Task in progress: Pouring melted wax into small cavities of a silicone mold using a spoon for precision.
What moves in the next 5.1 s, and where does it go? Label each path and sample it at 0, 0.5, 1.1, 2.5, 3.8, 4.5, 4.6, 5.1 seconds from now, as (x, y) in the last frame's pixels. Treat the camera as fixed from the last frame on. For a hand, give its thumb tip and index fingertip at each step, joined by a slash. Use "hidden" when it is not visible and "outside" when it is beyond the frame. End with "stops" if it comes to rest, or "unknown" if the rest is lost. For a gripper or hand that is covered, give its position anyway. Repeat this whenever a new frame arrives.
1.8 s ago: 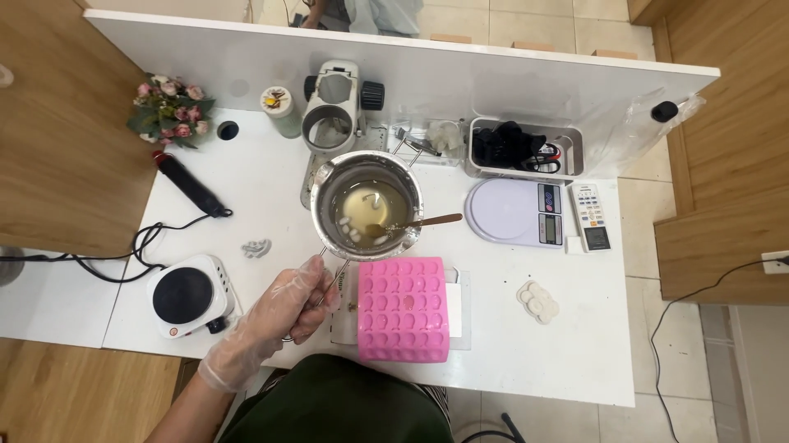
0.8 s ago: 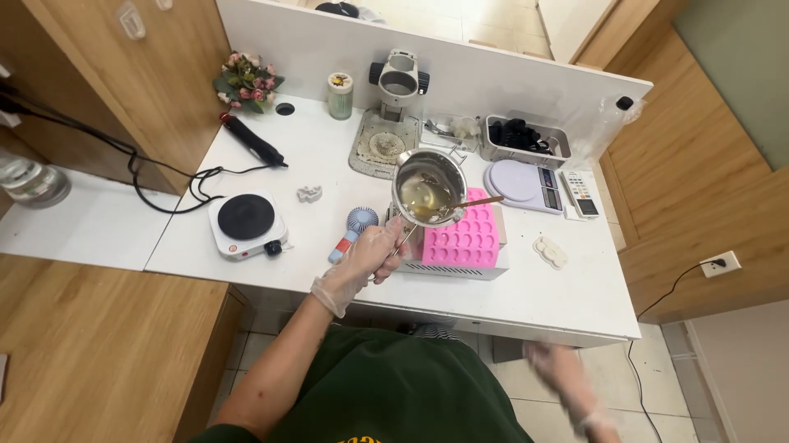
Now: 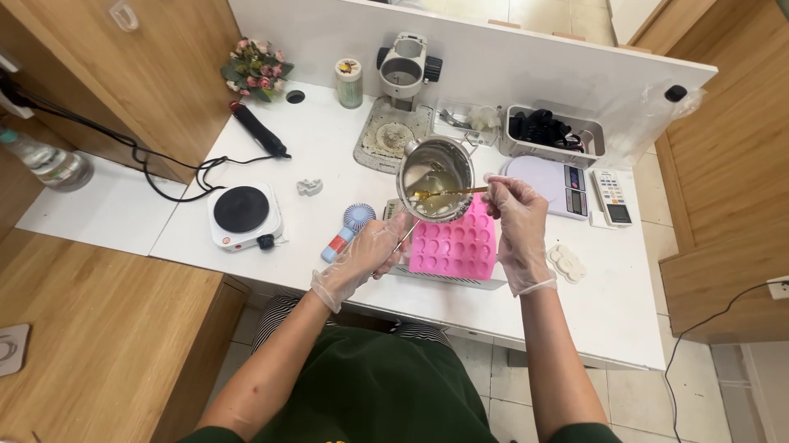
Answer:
stainless steel melting pot: (435, 180) (421, 168) (415, 165) (409, 166) (400, 165) (419, 170) (418, 169) (401, 166)
small long-handled gold spoon: (454, 192) (476, 190) (505, 208) (499, 206) (481, 205) (452, 198) (456, 198) (485, 204)
left hand: (402, 212)/(402, 252) (390, 200)/(392, 242) (385, 199)/(389, 241) (382, 201)/(386, 242) (376, 200)/(380, 242) (392, 205)/(392, 247) (390, 204)/(391, 246) (376, 202)/(380, 243)
right hand: (493, 186)/(488, 181) (523, 181)/(516, 179) (543, 205)/(537, 199) (540, 201)/(533, 197) (524, 196)/(517, 192) (495, 180)/(489, 178) (502, 181)/(495, 179) (525, 194)/(518, 191)

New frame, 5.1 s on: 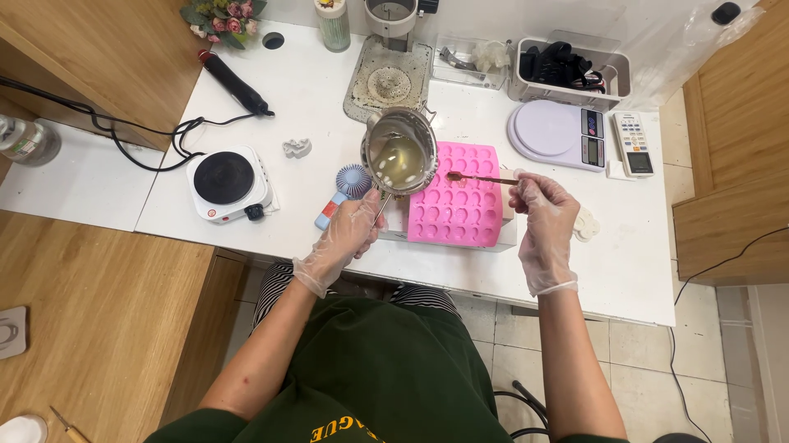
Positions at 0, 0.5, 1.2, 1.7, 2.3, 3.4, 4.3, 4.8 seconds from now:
stainless steel melting pot: (399, 151) (412, 154) (406, 149) (403, 147) (413, 151) (416, 150) (399, 146) (399, 146)
small long-handled gold spoon: (485, 178) (458, 168) (493, 170) (492, 164) (458, 167) (457, 166) (488, 179) (482, 180)
right hand: (526, 179)/(519, 175) (504, 164)/(497, 160) (538, 171)/(532, 169) (538, 168)/(529, 164) (505, 165)/(498, 162) (499, 164)/(491, 160) (528, 181)/(520, 178) (522, 182)/(515, 178)

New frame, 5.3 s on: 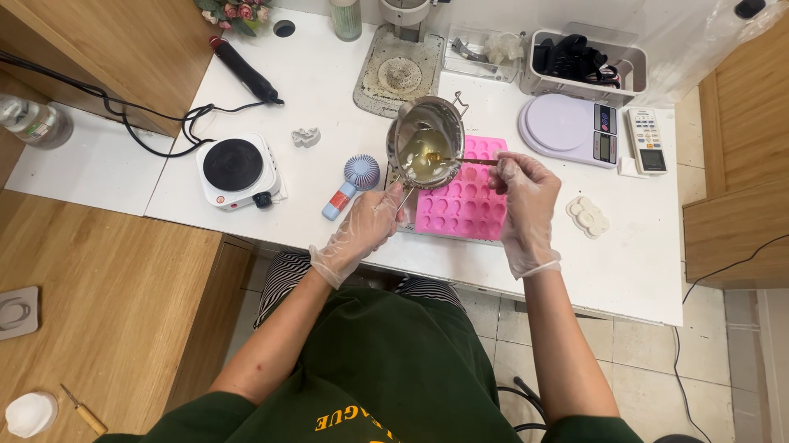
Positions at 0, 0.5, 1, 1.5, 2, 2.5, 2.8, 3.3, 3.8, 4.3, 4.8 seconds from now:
stainless steel melting pot: (425, 143) (416, 141) (412, 142) (417, 143) (432, 150) (414, 144) (413, 142) (427, 147) (414, 145) (407, 141) (420, 144)
small long-handled gold spoon: (466, 160) (499, 166) (495, 179) (500, 169) (476, 161) (500, 172) (500, 171) (475, 159) (498, 162) (501, 174) (475, 155)
left hand: (398, 181)/(398, 223) (389, 178)/(392, 221) (388, 178)/(390, 218) (391, 179)/(392, 220) (406, 189)/(401, 230) (390, 180)/(394, 208) (387, 179)/(390, 222) (398, 185)/(398, 228) (388, 183)/(390, 225) (381, 179)/(384, 224) (393, 184)/(394, 223)
right hand: (506, 160)/(499, 157) (544, 169)/(538, 166) (536, 179)/(529, 176) (541, 174)/(535, 170) (519, 163)/(512, 159) (544, 175)/(538, 172) (545, 176)/(537, 171) (516, 161)/(509, 157) (545, 169)/(538, 165) (545, 180)/(538, 176) (519, 157)/(511, 152)

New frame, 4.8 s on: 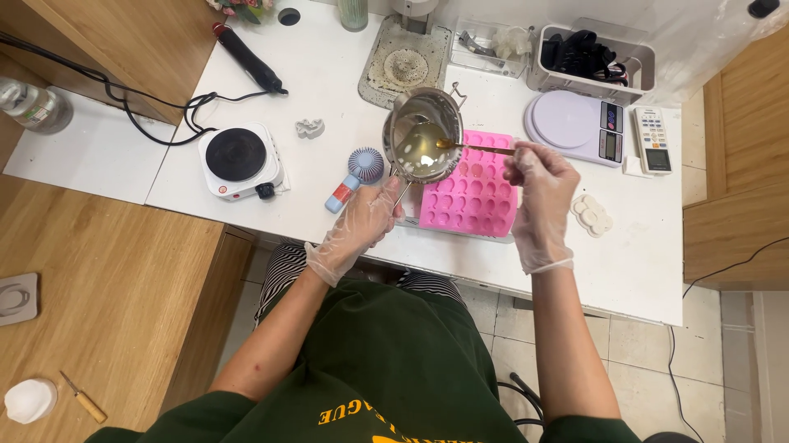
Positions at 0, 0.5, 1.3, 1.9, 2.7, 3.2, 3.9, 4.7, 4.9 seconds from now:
stainless steel melting pot: (423, 135) (408, 133) (415, 133) (408, 136) (415, 134) (417, 137) (409, 135) (415, 137) (406, 135)
small long-handled gold spoon: (478, 148) (482, 150) (474, 149) (484, 151) (480, 151) (479, 153) (490, 171) (473, 156) (489, 162)
right hand: (523, 151)/(515, 146) (529, 153)/(521, 150) (519, 151)/(512, 146) (531, 157)/(524, 152) (527, 159)/(519, 153) (528, 161)/(520, 156) (537, 177)/(528, 172) (522, 162)/(514, 157) (537, 170)/(528, 165)

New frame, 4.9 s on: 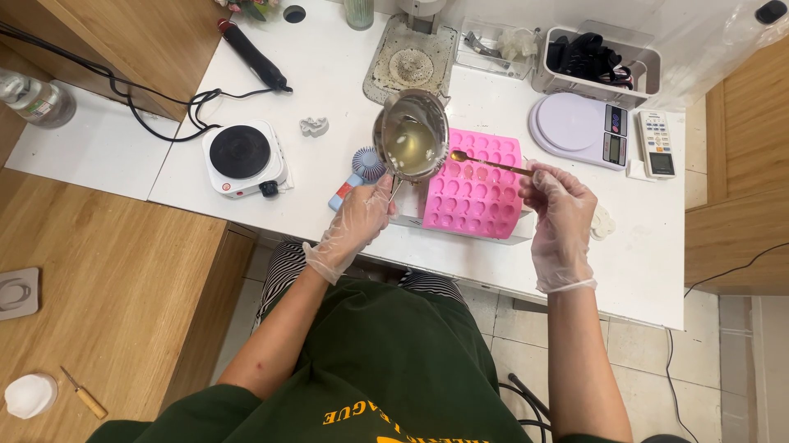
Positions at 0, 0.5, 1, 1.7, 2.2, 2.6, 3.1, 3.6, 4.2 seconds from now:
stainless steel melting pot: (411, 135) (412, 134) (431, 139) (410, 135) (420, 135) (420, 137) (408, 135) (416, 136) (439, 139)
small long-handled gold spoon: (493, 164) (500, 164) (472, 164) (498, 171) (473, 160) (480, 159) (497, 172) (477, 160) (521, 169)
left hand: (389, 173)/(388, 217) (388, 172)/(389, 217) (406, 179)/(401, 223) (387, 172)/(388, 216) (395, 175)/(396, 217) (396, 177)/(395, 217) (385, 171)/(386, 216) (391, 175)/(392, 218) (410, 175)/(408, 219)
right hand: (541, 173)/(532, 168) (546, 174)/(536, 168) (517, 169)/(510, 164) (544, 181)/(535, 175) (519, 165)/(510, 160) (529, 166)/(519, 161) (544, 182)/(535, 176) (527, 168)/(517, 162) (571, 181)/(563, 174)

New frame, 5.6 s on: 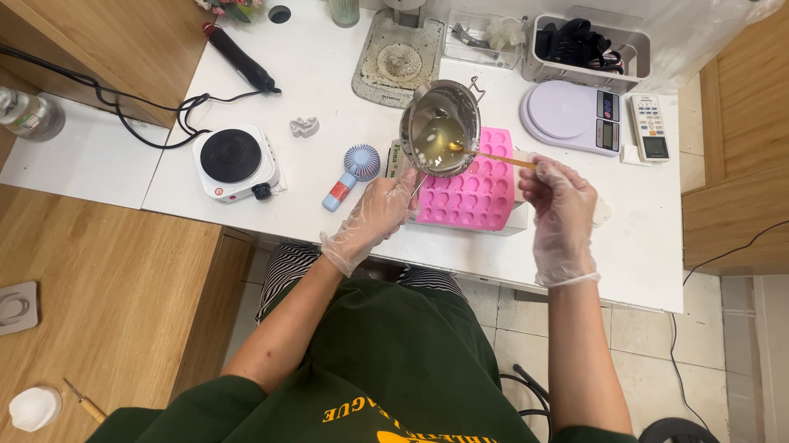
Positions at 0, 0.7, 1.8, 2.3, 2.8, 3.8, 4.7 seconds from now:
stainless steel melting pot: (440, 129) (425, 123) (436, 131) (436, 130) (447, 139) (434, 131) (441, 136)
small long-handled gold spoon: (494, 156) (530, 175) (526, 166) (534, 173) (491, 162) (535, 173) (506, 157)
right hand: (543, 166)/(534, 159) (576, 192)/(567, 185) (576, 178)/(565, 171) (580, 188)/(571, 183) (539, 168)/(527, 162) (582, 187)/(573, 180) (558, 170)/(548, 162)

